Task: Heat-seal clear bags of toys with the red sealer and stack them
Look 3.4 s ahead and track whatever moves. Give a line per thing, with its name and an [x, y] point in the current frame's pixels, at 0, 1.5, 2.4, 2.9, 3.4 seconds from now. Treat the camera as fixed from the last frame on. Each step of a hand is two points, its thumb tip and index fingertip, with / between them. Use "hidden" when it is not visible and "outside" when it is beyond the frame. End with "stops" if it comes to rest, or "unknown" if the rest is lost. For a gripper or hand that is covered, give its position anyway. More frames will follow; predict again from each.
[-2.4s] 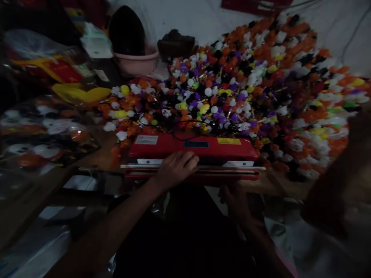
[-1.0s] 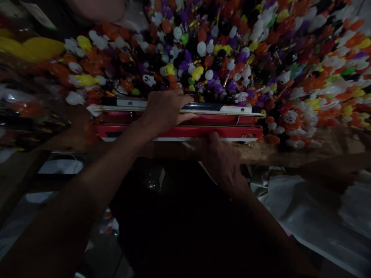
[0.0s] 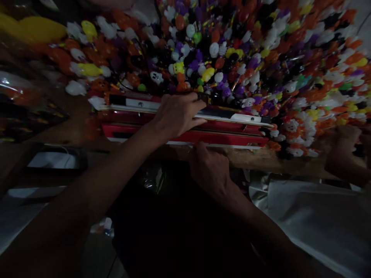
red heat sealer: [187, 122] [191, 118] [198, 122] [202, 124] [194, 119]
left hand: [202, 120]/[202, 107] [197, 123]/[193, 112] [197, 133]/[198, 121] [199, 134]/[203, 124] [211, 138]/[211, 118]
right hand: [196, 154]/[197, 151] [221, 149]/[218, 149] [205, 161]/[194, 160] [168, 10]/[161, 23] unknown

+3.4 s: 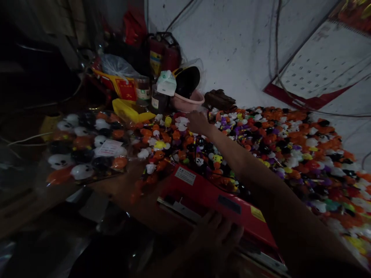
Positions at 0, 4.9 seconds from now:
red heat sealer: [223, 216] [242, 227]
left hand: [241, 252]/[242, 226] [245, 161]/[247, 171]

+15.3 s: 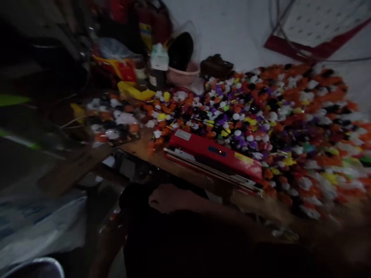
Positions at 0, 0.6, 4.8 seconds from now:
clear bag of Halloween toys: [113, 120] [113, 120] [210, 216]
left hand: [125, 225]/[134, 218] [143, 178]/[145, 177] [195, 170]/[191, 175]
right hand: [153, 206]/[154, 209] [181, 192]/[182, 198] unknown

